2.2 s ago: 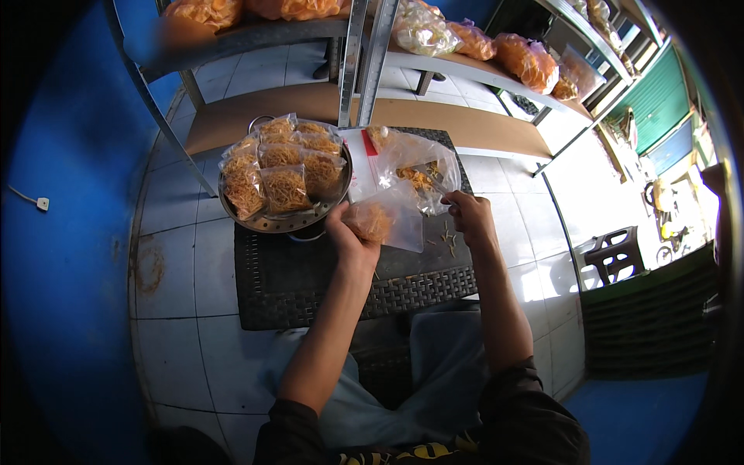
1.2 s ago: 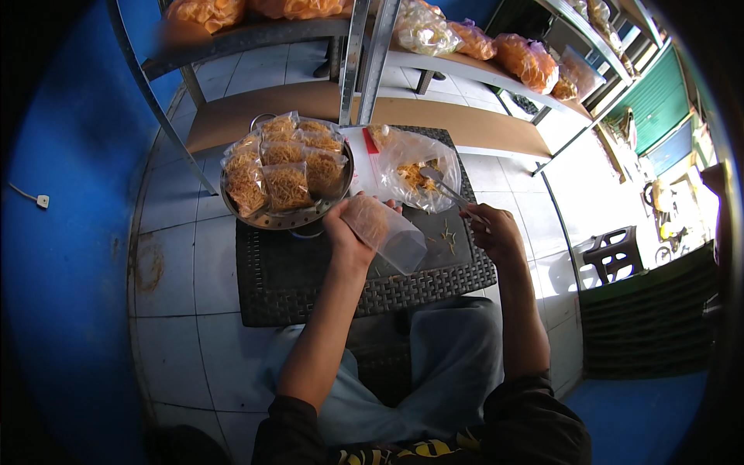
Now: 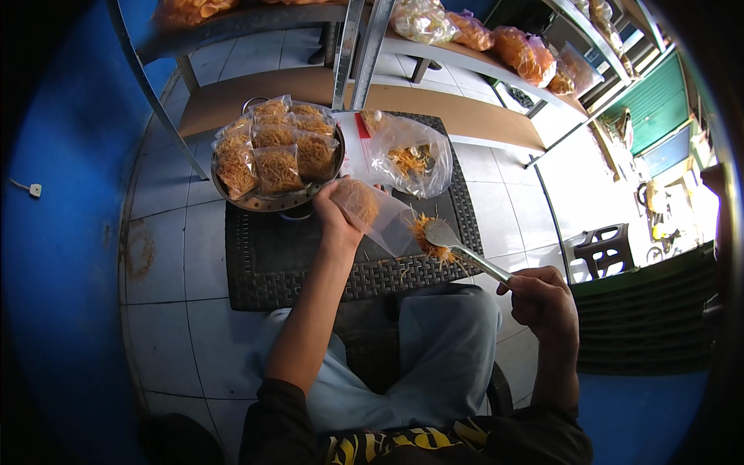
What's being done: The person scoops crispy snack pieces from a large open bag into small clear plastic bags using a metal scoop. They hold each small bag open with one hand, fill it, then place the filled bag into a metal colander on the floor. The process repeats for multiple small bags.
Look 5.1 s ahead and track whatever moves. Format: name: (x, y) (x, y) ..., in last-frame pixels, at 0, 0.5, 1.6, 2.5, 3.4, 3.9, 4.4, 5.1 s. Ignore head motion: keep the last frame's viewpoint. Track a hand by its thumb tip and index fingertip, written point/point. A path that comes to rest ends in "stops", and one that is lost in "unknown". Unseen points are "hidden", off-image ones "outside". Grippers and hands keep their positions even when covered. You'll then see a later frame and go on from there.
small clear plastic snack bag: (373, 214) (370, 212) (374, 198) stops
metal scoop tongs: (471, 256) (457, 266) (406, 204) (415, 175) (432, 175) (425, 180) (423, 181) (430, 173)
right hand: (516, 277)/(503, 291) (506, 286)/(493, 301) (433, 223)/(439, 222) (414, 187)/(424, 200) (441, 179)/(435, 187) (429, 198)/(441, 211) (432, 198)/(443, 197) (437, 185)/(437, 195)

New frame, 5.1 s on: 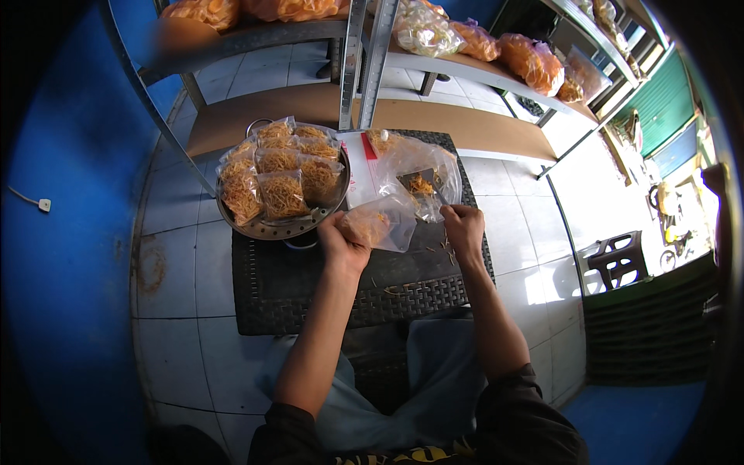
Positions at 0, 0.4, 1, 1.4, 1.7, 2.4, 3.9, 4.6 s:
metal scoop tongs: (438, 194) (443, 193) (448, 200) (464, 212) (481, 244) (435, 246) (436, 197) (422, 188)
right hand: (446, 207)/(446, 216) (456, 208)/(449, 214) (465, 216)/(458, 224) (498, 240)/(485, 250) (519, 274)/(505, 286) (468, 264)/(460, 277) (452, 213)/(462, 224) (416, 189)/(426, 198)

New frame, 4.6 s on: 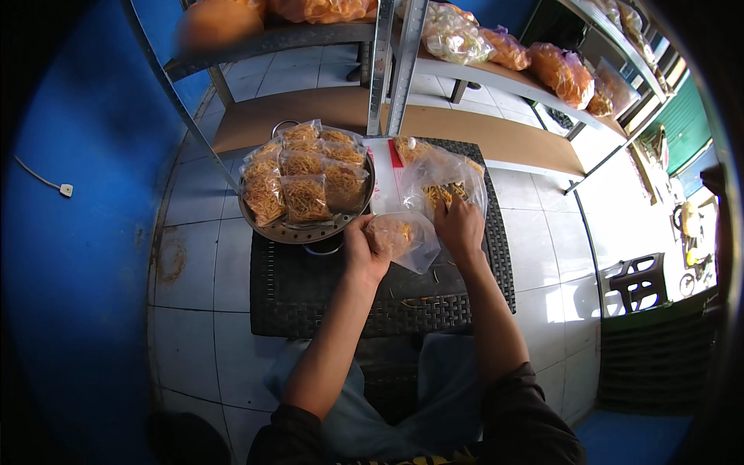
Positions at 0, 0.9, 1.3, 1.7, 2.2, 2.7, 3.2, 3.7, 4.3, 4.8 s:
small clear plastic snack bag: (401, 238) (401, 239) (404, 237) (403, 236) (401, 233) (404, 234) (406, 238) (403, 234) (397, 234) (386, 242)
metal scoop tongs: (448, 199) (454, 204) (462, 218) (474, 224) (482, 226) (498, 264) (444, 255) (450, 256) (484, 223) (452, 214)
right hand: (441, 200)/(451, 210) (460, 215)/(461, 215) (473, 239)/(470, 245) (487, 250)/(481, 255) (505, 258)/(494, 267) (529, 303)/(514, 309) (469, 284)/(472, 283) (477, 293)/(483, 287) (498, 250)/(494, 270) (450, 227)/(463, 233)

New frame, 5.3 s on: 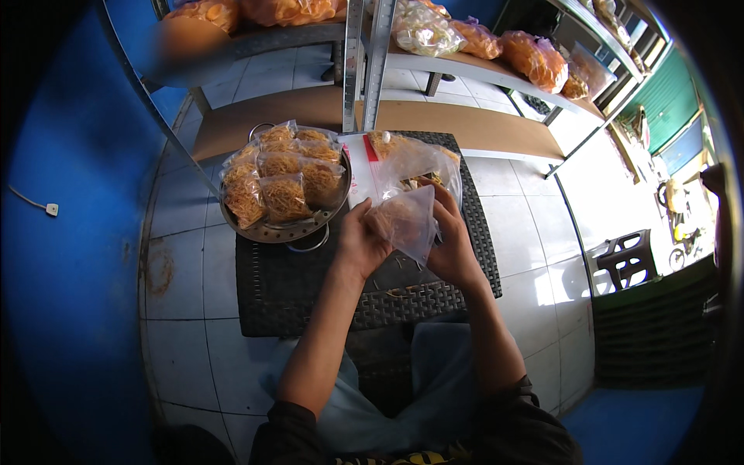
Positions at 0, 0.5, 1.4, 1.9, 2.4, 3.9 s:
small clear plastic snack bag: (403, 222) (412, 186) (399, 199) (416, 223) (415, 222) (428, 192)
metal scoop tongs: (434, 213) (440, 228) hidden hidden hidden hidden
left hand: (364, 196)/(396, 194) (421, 227)/(400, 179) (405, 231)/(396, 195) (381, 212)/(374, 177) (395, 260)/(385, 205) (406, 243)/(406, 231)
right hand: (409, 235)/(413, 195) (429, 181)/(420, 185) (423, 208)/(424, 201) (424, 207)/(429, 200) (422, 208)/(425, 200) (449, 175)/(440, 177)

